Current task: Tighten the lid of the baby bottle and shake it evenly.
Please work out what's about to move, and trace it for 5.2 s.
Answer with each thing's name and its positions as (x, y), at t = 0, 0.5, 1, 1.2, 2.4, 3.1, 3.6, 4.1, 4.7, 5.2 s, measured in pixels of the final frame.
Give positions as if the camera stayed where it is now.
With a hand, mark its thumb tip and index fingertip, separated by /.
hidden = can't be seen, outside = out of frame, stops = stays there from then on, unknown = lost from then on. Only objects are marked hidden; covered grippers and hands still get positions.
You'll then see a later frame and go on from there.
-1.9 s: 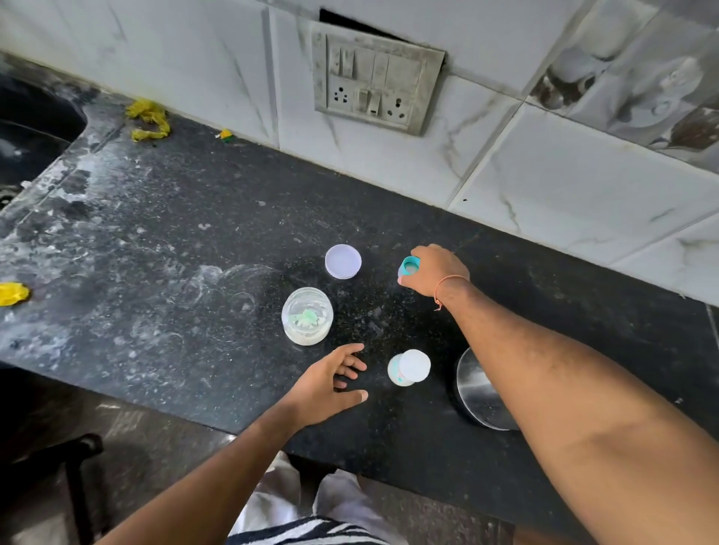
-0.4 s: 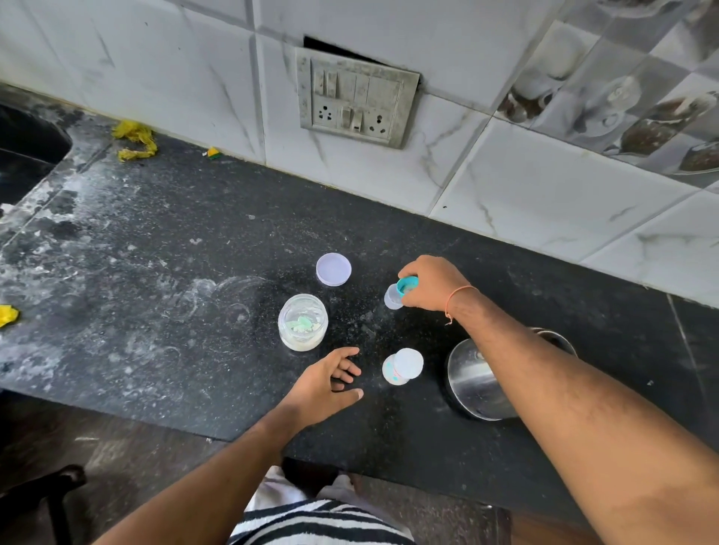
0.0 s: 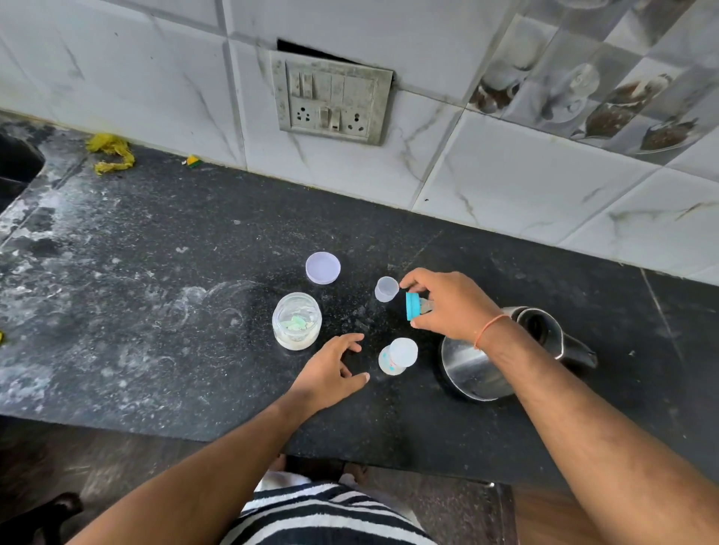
teal screw ring with nipple: (415, 306) (416, 346) (404, 350) (405, 348) (405, 348) (402, 349) stops
left hand: (368, 377)/(362, 335) (392, 379)/(394, 333) (393, 373)/(393, 338) (394, 374)/(392, 340) (393, 374)/(392, 339) (393, 374)/(396, 340) (392, 377)/(399, 341) (395, 369)/(397, 342) stops
right hand: (413, 324)/(406, 288) (419, 357)/(406, 332) (405, 357)/(397, 331) (400, 355)/(403, 333) (394, 352)/(414, 334) (401, 357)/(412, 339) (398, 358)/(412, 340) (390, 352)/(411, 340) (397, 358)/(407, 338) (386, 352)/(409, 341)

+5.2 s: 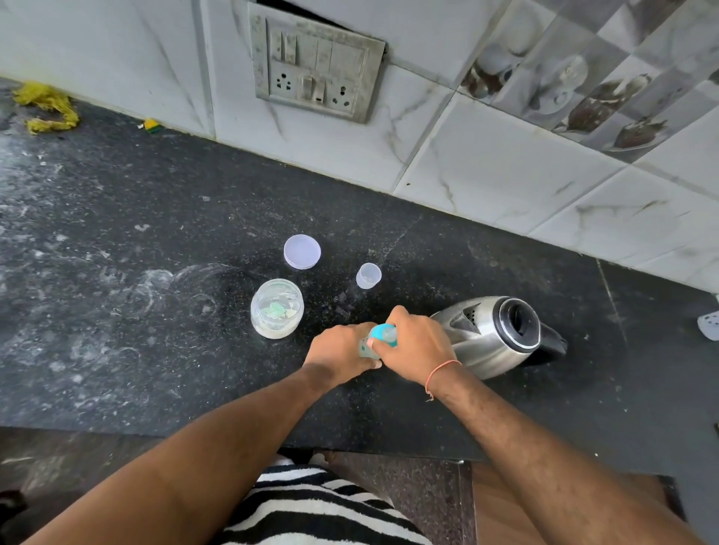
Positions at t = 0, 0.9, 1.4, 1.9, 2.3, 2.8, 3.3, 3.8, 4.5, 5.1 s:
clear printed baby bottle: (370, 347) (367, 346) (370, 346) (367, 346) (367, 347) (374, 350) (368, 347) (362, 351) (367, 339) (372, 318)
teal screw ring with nipple: (383, 336) (382, 337) (384, 336) (379, 339) (378, 338) (379, 330) (376, 312) (371, 316) (380, 307) (396, 292)
clear plastic bottle cap: (368, 275) (377, 275) (412, 324) (388, 334) (387, 333) (383, 314) (381, 298) (376, 301) (387, 295) (407, 282)
left hand: (380, 359)/(381, 329) (378, 360)/(376, 322) (379, 363)/(378, 324) (377, 363)/(377, 328) (377, 361)/(377, 327) (388, 368)/(383, 341) (359, 397)/(357, 349) (353, 409)/(362, 353) (355, 412)/(360, 339) (356, 411)/(357, 337)
right hand: (371, 340)/(394, 328) (372, 292)/(369, 269) (413, 335)/(403, 317) (386, 350)/(383, 322) (385, 346)/(383, 319) (366, 353)/(385, 301) (364, 325)/(384, 282) (366, 319)/(391, 285) (372, 311)/(400, 279) (381, 298)/(410, 274)

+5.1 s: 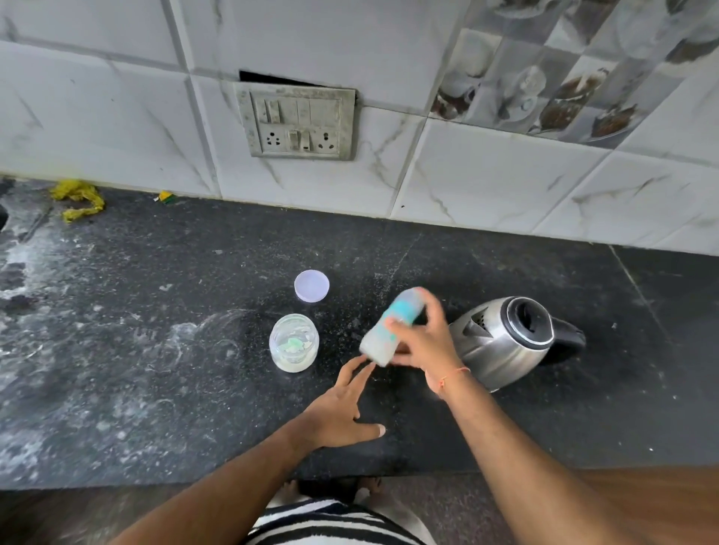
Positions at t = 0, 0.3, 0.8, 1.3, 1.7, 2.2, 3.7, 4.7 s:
clear printed baby bottle: (383, 339) (380, 358) (387, 344) (398, 335) (392, 348) (394, 344) (373, 354) (377, 362)
teal screw ring with nipple: (402, 311) (390, 324) (406, 319) (422, 316) (411, 323) (419, 322) (391, 324) (387, 328)
clear plastic bottle cap: (410, 300) (394, 311) (414, 308) (432, 308) (420, 313) (429, 314) (397, 312) (390, 314)
left hand: (383, 434)/(374, 361) (382, 434)/(372, 360) (382, 429)/(365, 351) (384, 426)/(362, 349) (383, 427)/(362, 349) (384, 420)/(361, 347) (367, 366)/(371, 368) (364, 442)/(353, 353)
right hand: (388, 319)/(413, 292) (386, 320)/(412, 295) (396, 317)/(422, 300) (400, 315)/(425, 301) (401, 316)/(425, 303) (401, 316)/(424, 306) (381, 329)/(402, 299) (375, 334)/(397, 304)

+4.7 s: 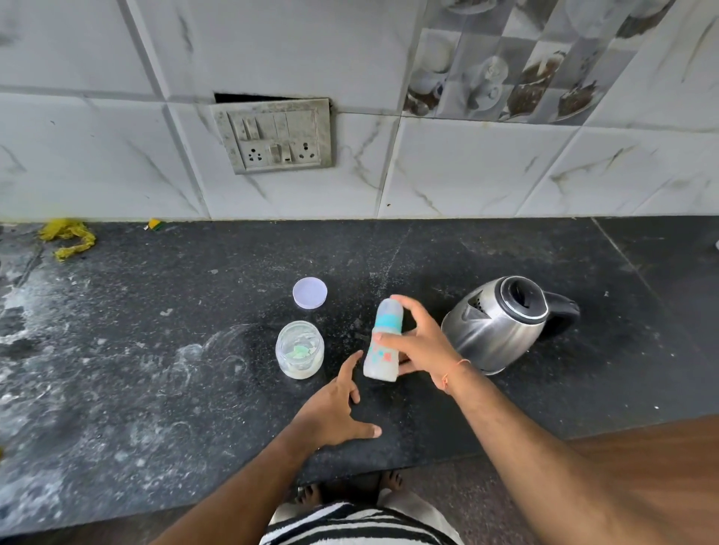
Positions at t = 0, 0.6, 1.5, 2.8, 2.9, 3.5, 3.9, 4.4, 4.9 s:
clear printed baby bottle: (383, 356) (392, 349) (393, 352) (390, 356) (397, 338) (392, 361) (391, 371) stops
teal screw ring with nipple: (389, 321) (410, 319) (409, 322) (397, 323) (414, 311) (396, 328) (394, 338) (387, 340) (394, 339)
clear plastic bottle cap: (390, 308) (416, 308) (415, 310) (401, 309) (422, 300) (400, 315) (395, 323) (388, 326) (396, 325)
right hand: (377, 329)/(395, 298) (400, 317)/(426, 301) (401, 316)/(420, 304) (393, 311)/(414, 290) (398, 310)/(420, 291) (393, 314)/(412, 297) (395, 317)/(413, 303) (395, 313)/(413, 298) (395, 320)/(414, 303)

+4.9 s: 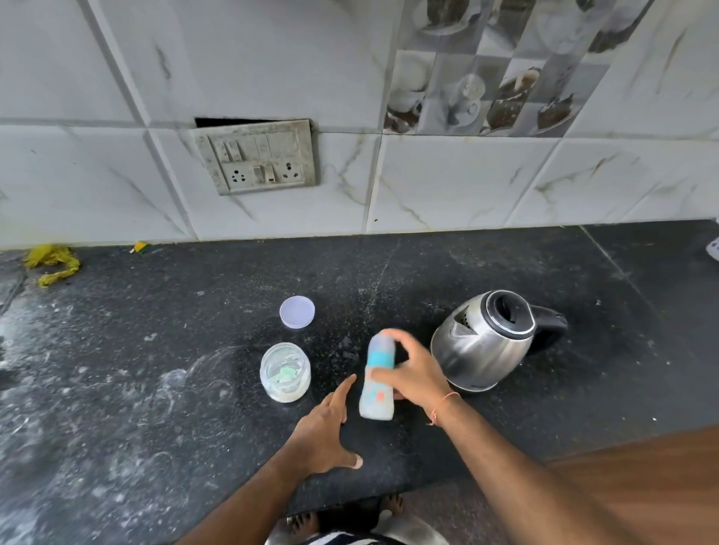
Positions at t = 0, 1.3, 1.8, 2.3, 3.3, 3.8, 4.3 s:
clear printed baby bottle: (377, 393) (379, 370) (373, 390) (373, 404) (373, 377) (372, 373) (389, 366)
teal screw ring with nipple: (381, 358) (394, 337) (378, 355) (374, 369) (388, 346) (387, 339) (411, 337)
clear plastic bottle cap: (382, 344) (400, 324) (381, 340) (374, 354) (394, 335) (393, 326) (422, 327)
left hand: (360, 466)/(351, 374) (362, 467)/(350, 374) (364, 465)/(351, 374) (362, 466)/(351, 374) (368, 467)/(356, 380) (360, 376)/(375, 387) (400, 393)/(374, 369)
right hand: (381, 340)/(400, 320) (384, 330)/(406, 313) (380, 335)/(401, 317) (378, 343)/(398, 326) (374, 352)/(392, 325) (381, 352)/(391, 317) (413, 317)/(386, 320)

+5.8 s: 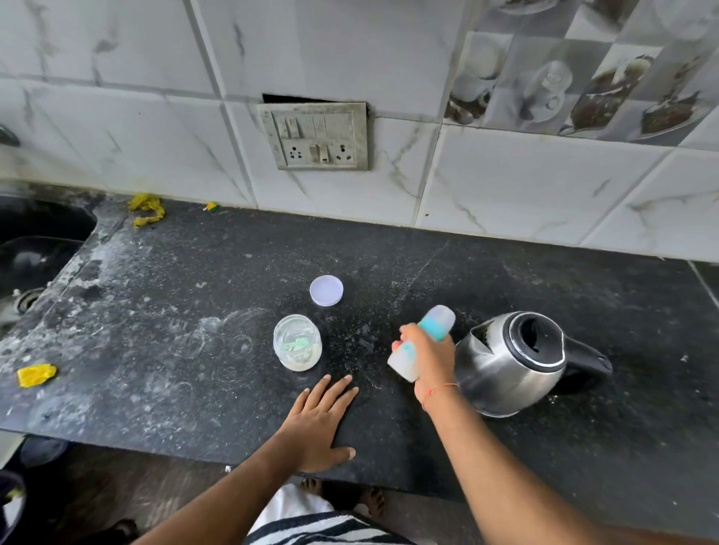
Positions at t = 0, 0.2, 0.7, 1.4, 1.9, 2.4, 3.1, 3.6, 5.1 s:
clear printed baby bottle: (412, 354) (407, 358) (408, 353) (405, 348) (396, 356) (392, 363) (394, 357) (396, 365) (388, 360)
teal screw ring with nipple: (433, 328) (428, 330) (432, 326) (431, 324) (413, 327) (399, 330) (402, 323) (397, 329) (405, 330)
clear plastic bottle cap: (443, 317) (436, 318) (442, 316) (441, 315) (420, 315) (404, 315) (405, 308) (399, 314) (413, 316)
left hand: (355, 451)/(356, 383) (355, 451)/(354, 385) (353, 454)/(356, 388) (352, 456)/(357, 389) (351, 456)/(356, 390) (350, 456)/(355, 389) (351, 453)/(357, 387) (352, 454)/(357, 387) (385, 392)/(374, 357)
right hand: (391, 337)/(398, 338) (389, 338)/(397, 339) (390, 335)/(396, 336) (389, 331)/(397, 332) (383, 334)/(391, 335) (381, 333)/(390, 335) (380, 329)/(389, 328) (385, 329)/(396, 329) (375, 339)/(383, 340)

